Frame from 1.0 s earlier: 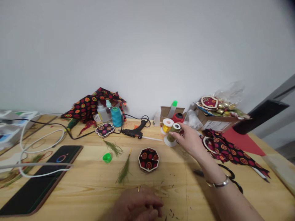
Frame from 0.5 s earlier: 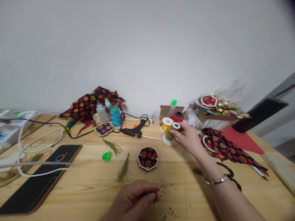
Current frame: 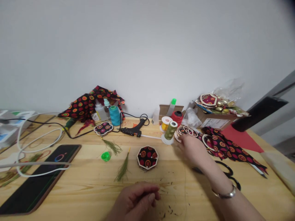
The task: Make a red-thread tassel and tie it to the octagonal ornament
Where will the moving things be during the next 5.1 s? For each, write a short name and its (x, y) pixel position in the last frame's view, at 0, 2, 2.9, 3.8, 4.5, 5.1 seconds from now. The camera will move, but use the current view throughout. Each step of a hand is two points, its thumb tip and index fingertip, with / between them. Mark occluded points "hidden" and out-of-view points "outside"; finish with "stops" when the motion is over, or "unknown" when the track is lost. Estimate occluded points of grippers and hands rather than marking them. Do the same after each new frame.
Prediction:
large red thread spool: (177, 117) (203, 119) (169, 194) (180, 153) (171, 148) (169, 144)
left hand: (156, 195)/(160, 191) (154, 191)/(156, 177) (153, 172)/(154, 178) (147, 201)/(144, 210) (148, 204)/(146, 210) (153, 203)/(150, 210)
right hand: (178, 142)/(179, 143) (205, 124)/(209, 104) (180, 210)/(174, 168) (184, 158)/(182, 139) (175, 152)/(176, 133) (174, 151)/(170, 135)

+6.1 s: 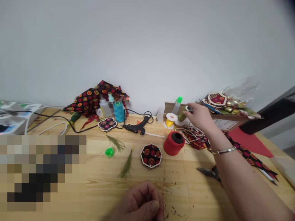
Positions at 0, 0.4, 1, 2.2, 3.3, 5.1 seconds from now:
red thread strand: (164, 181) (161, 180) (159, 190) (165, 190) (162, 173) (172, 161)
left hand: (159, 201)/(156, 207) (155, 195)/(152, 204) (158, 207)/(157, 220) (159, 191)/(159, 202) (161, 186)/(162, 196) (162, 190)/(163, 195)
right hand: (186, 111)/(185, 106) (184, 114)/(186, 108) (163, 177)/(157, 175) (173, 167)/(166, 173) (170, 143)/(167, 149) (215, 116)/(207, 115)

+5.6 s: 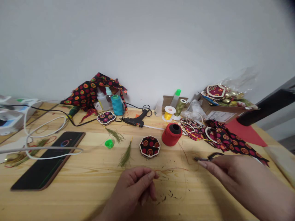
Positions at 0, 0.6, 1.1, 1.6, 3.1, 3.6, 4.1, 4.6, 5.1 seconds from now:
red thread strand: (177, 169) (160, 176) (165, 172) (162, 165) (162, 162) (168, 171) (171, 173) (169, 169) (170, 168)
left hand: (158, 171)/(159, 179) (161, 176)/(163, 184) (162, 189)/(162, 196) (156, 167)/(159, 174) (161, 171)/(158, 181) (165, 182)/(164, 192) (164, 186)/(161, 197) (161, 182)/(161, 189) (160, 180)/(159, 186)
right hand: (203, 160)/(218, 177) (159, 175)/(157, 180) (167, 154)/(173, 167) (175, 159)/(176, 173) (171, 146)/(171, 154) (173, 157)/(168, 157) (181, 157)/(172, 155) (183, 155)/(181, 162) (187, 150)/(183, 155)

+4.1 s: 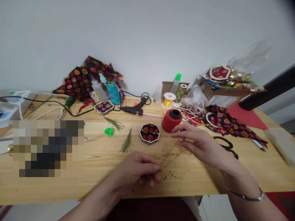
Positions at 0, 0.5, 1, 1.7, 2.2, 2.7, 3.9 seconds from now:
red thread strand: (170, 156) (168, 152) (169, 152) (169, 158) (165, 162) (167, 163) (163, 151)
left hand: (163, 167)/(160, 176) (160, 164)/(160, 170) (159, 162)/(159, 167) (164, 163)/(160, 171) (162, 168)/(166, 171) (160, 159)/(162, 164) (164, 156)/(160, 164)
right hand: (180, 141)/(171, 139) (182, 139)/(180, 146) (186, 134)/(182, 139) (181, 145)/(171, 143) (168, 158)/(166, 165) (174, 173)/(172, 179) (163, 146)/(165, 147)

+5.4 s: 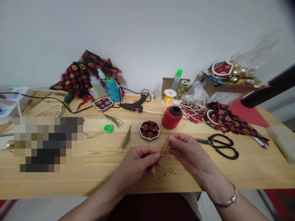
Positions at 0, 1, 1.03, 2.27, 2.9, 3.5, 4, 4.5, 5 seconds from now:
black scissors: (218, 144) (218, 144) (218, 144) (218, 144) (218, 144) (218, 144) (211, 143) (211, 144) (184, 166)
red thread strand: (164, 147) (161, 165) (160, 164) (160, 164) (158, 159) (161, 157) (160, 153) (159, 151) (158, 151)
left hand: (163, 154)/(162, 162) (152, 146)/(154, 154) (152, 146)/(155, 154) (158, 169)/(164, 180) (152, 146)/(161, 142) (159, 156)/(162, 166) (159, 153)/(160, 163) (159, 151)/(160, 156) (157, 149)/(157, 157)
right hand: (169, 139)/(170, 141) (189, 214)/outside (188, 206)/(183, 220) (159, 169)/(162, 171) (164, 151)/(165, 157) (163, 152)/(161, 160) (216, 140)/(212, 136) (223, 149)/(214, 143) (183, 190)/(176, 171)

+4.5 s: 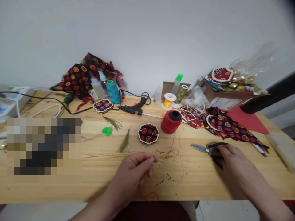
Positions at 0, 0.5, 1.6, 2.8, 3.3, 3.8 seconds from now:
black scissors: (211, 150) (182, 174) (174, 175) (174, 175) (176, 181) (217, 156)
red thread strand: (157, 157) (156, 156) (153, 156) (151, 155) (154, 165) (153, 160)
left hand: (157, 156)/(159, 162) (155, 155)/(155, 163) (155, 159)/(155, 171) (150, 155)/(152, 162) (155, 163)/(161, 165) (152, 159)/(155, 165)
right hand: (222, 156)/(214, 150) (181, 199)/(174, 178) (180, 193)/(172, 200) (179, 195)/(171, 202) (179, 199)/(177, 204) (217, 160)/(219, 161)

